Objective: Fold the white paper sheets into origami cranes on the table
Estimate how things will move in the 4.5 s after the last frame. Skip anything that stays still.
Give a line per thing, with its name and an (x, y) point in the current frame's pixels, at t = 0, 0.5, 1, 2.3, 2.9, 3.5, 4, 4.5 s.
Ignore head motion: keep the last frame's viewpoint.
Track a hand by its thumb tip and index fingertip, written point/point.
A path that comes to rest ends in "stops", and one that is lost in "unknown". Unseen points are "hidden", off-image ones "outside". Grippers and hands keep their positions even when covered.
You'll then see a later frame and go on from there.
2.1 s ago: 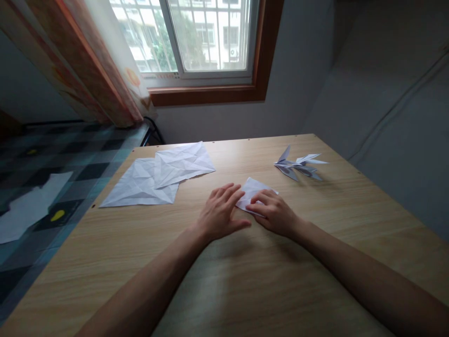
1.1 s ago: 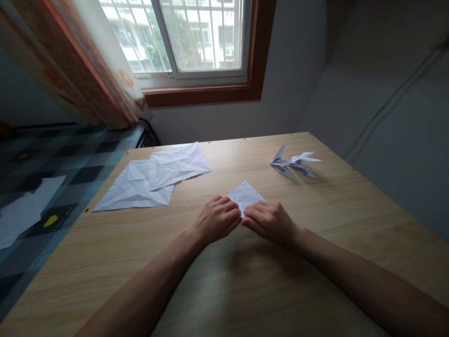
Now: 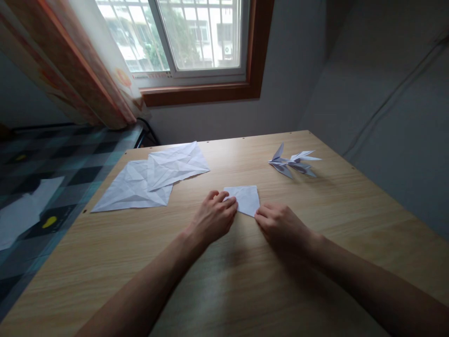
white folded origami paper: (243, 199) (240, 207) (239, 208) (240, 209) (240, 208) (241, 208) (242, 202) (238, 198)
left hand: (235, 210)/(236, 210) (234, 217)/(241, 201) (235, 222)/(242, 203) (239, 236)/(236, 188) (238, 233)/(227, 215) (229, 214)/(231, 212) (234, 209)/(229, 214) (231, 210)/(241, 210)
right hand: (260, 219)/(261, 228) (261, 222)/(243, 218) (252, 208)/(250, 211) (253, 228)/(248, 222) (253, 222)/(255, 220) (259, 213)/(254, 216) (242, 222)/(240, 220) (240, 224)/(233, 213)

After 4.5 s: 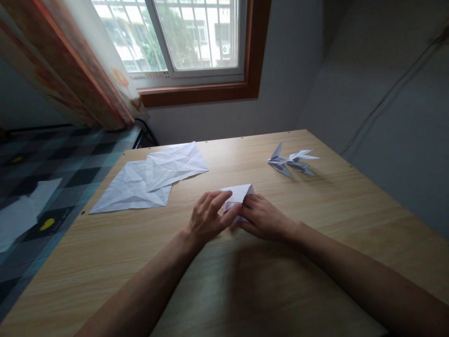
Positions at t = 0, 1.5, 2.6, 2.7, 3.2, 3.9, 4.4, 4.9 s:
white folded origami paper: (237, 198) (244, 200) (242, 198) (246, 196) (249, 194) (249, 190) (249, 188) (247, 197)
left hand: (230, 209)/(239, 209) (234, 205)/(238, 195) (228, 196)/(224, 200) (233, 204)/(231, 206) (240, 215)/(241, 213) (243, 218)/(246, 215) (244, 221)/(248, 217) (244, 226)/(249, 220)
right hand: (239, 223)/(232, 212) (259, 224)/(248, 216) (244, 235)/(235, 220) (243, 233)/(236, 213) (255, 219)/(247, 217) (258, 196)/(255, 206) (255, 190)/(259, 168) (252, 188)/(248, 186)

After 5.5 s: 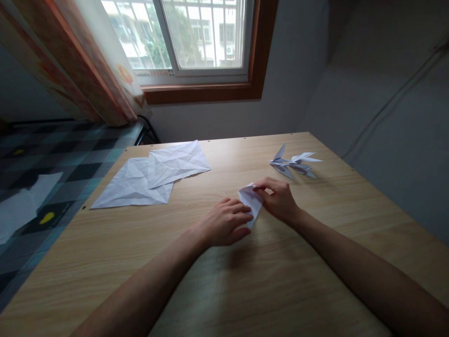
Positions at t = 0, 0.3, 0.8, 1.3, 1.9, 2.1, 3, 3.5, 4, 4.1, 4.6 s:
white folded origami paper: (251, 201) (249, 202) (248, 199) (242, 201) (243, 206) (245, 209) (246, 216) (244, 210) (244, 210) (244, 210) (242, 196)
left hand: (249, 230)/(252, 221) (240, 211)/(244, 197) (242, 212)/(245, 200) (242, 214)/(235, 213) (236, 209)/(242, 194) (233, 208)/(241, 197) (235, 215)/(239, 214) (234, 205)/(227, 211) (234, 207)/(237, 203) (233, 207)/(237, 201) (230, 197)/(231, 190)
right hand: (254, 190)/(252, 191) (252, 205)/(246, 205) (247, 237)/(251, 228) (249, 222)/(248, 217) (259, 220)/(246, 207) (266, 227)/(257, 226) (259, 215)/(248, 209) (251, 201)/(253, 206) (248, 202)/(252, 197) (248, 204)/(253, 200) (253, 192)/(256, 194)

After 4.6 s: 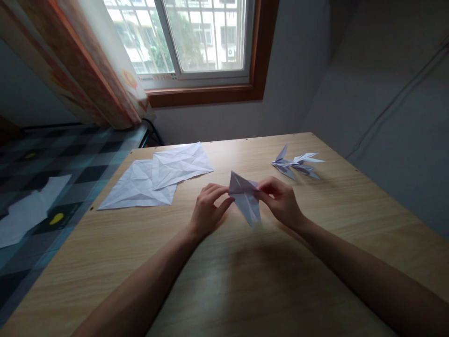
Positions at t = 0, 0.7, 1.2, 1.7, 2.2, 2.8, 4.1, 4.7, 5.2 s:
left hand: (233, 198)/(234, 191) (228, 200)/(232, 202) (243, 215)/(232, 208) (236, 207)/(230, 197) (230, 200)/(230, 202) (244, 220)/(236, 208) (241, 217)/(240, 219) (238, 208)/(236, 210) (242, 226)/(246, 210)
right hand: (256, 193)/(258, 195) (262, 198)/(259, 203) (252, 204)/(251, 206) (249, 202)/(250, 195) (254, 198)/(251, 200) (256, 210)/(256, 214) (247, 220)/(245, 205) (250, 207)/(254, 211) (253, 215)/(246, 211)

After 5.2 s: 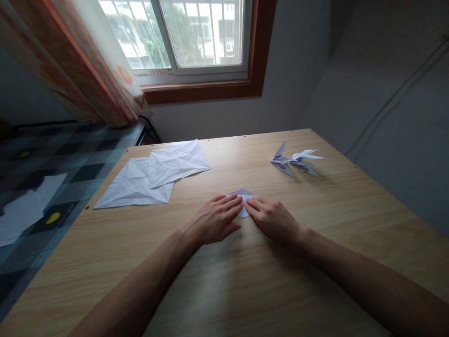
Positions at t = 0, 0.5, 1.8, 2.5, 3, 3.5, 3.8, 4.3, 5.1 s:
left hand: (240, 224)/(244, 208) (236, 227)/(239, 210) (244, 227)/(246, 208) (242, 221)/(246, 213) (243, 214)/(239, 190) (236, 211)/(238, 211) (236, 219)/(235, 219) (236, 209)/(232, 210) (233, 215)/(236, 211)
right hand: (251, 213)/(244, 209) (257, 211)/(254, 216) (248, 206)/(241, 202) (253, 201)/(254, 196) (253, 199)/(254, 201) (250, 212)/(251, 217) (251, 215)/(253, 219) (246, 206)/(248, 208) (251, 216)/(251, 212)

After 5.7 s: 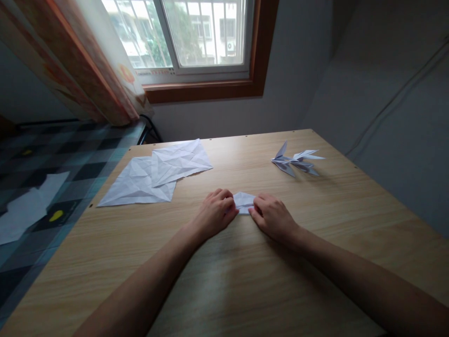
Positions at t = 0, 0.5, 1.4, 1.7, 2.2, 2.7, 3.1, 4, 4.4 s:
left hand: (237, 209)/(233, 213) (237, 217)/(246, 213) (238, 229)/(239, 215) (241, 221)/(238, 219) (240, 210)/(236, 198) (240, 210)/(237, 204) (241, 211)/(237, 201) (234, 203)/(232, 196) (228, 198)/(233, 196)
right hand: (251, 208)/(254, 213) (258, 208)/(259, 211) (268, 221)/(264, 224) (262, 210)/(260, 212) (248, 197)/(241, 193) (249, 206)/(248, 209) (246, 212)/(240, 206) (244, 201)/(243, 196) (245, 186)/(245, 188)

